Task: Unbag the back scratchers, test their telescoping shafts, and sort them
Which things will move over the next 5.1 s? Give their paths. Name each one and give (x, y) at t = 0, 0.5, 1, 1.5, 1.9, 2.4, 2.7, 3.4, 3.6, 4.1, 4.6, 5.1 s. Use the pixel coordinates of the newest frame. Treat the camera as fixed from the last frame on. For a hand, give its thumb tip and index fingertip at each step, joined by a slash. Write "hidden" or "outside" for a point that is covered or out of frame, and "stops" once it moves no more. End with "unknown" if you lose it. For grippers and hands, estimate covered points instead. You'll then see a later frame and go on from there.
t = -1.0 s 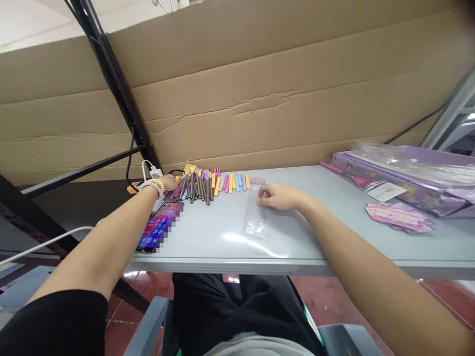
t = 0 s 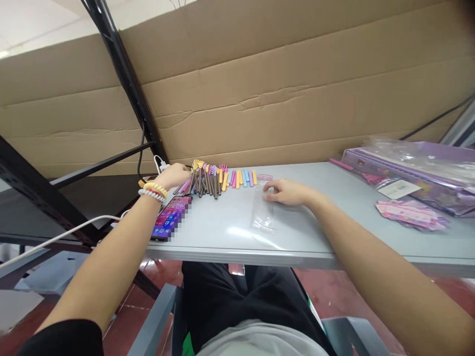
clear plastic bag: (263, 206) (263, 206) (263, 206) (263, 206) (263, 206) (263, 206) (263, 206) (270, 226) (275, 249) (258, 251) (271, 251) (290, 253)
pink label card: (264, 177) (264, 177) (264, 177) (264, 177) (264, 177) (264, 177) (264, 177) (279, 186) (271, 193) (265, 196) (261, 193) (258, 194)
right hand: (265, 198)/(264, 193) (265, 199)/(264, 198) (265, 199)/(266, 197) (265, 199)/(265, 193) (265, 202)/(263, 189) (264, 207)/(260, 184) (263, 203)/(266, 188) (280, 192)/(274, 184) (279, 197)/(266, 182) (267, 190)/(260, 178) (272, 189)/(266, 181) (269, 192)/(263, 192)

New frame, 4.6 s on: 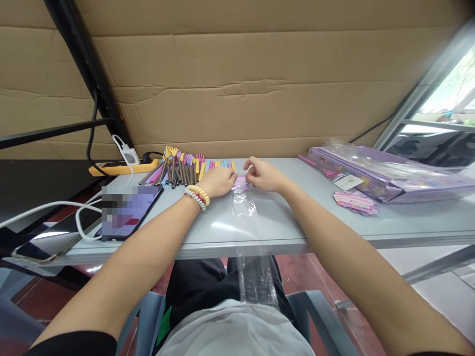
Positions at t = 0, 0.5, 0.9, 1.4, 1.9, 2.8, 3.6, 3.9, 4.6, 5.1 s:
clear plastic bag: (251, 242) (269, 243) (273, 239) (265, 234) (243, 237) (232, 241) (229, 237) (226, 236) (217, 241) (226, 243)
pink label card: (240, 184) (236, 185) (237, 185) (240, 176) (237, 180) (239, 178) (311, 186) (340, 197) hidden hidden
left hand: (237, 175)/(231, 184) (235, 170)/(226, 182) (241, 168)/(230, 184) (244, 180)/(239, 178) (233, 186)/(236, 179) (233, 189)/(236, 181) (231, 190)/(238, 178) (232, 190)/(238, 179) (234, 191)/(242, 177) (244, 189)/(245, 168)
right hand: (250, 180)/(244, 172) (248, 183)/(241, 184) (245, 182)/(237, 177) (245, 179)/(248, 180) (242, 181)/(248, 182) (246, 179)/(250, 179) (313, 188)/(319, 186) (345, 199)/(348, 197) (243, 170)/(249, 178) (242, 181)/(248, 187)

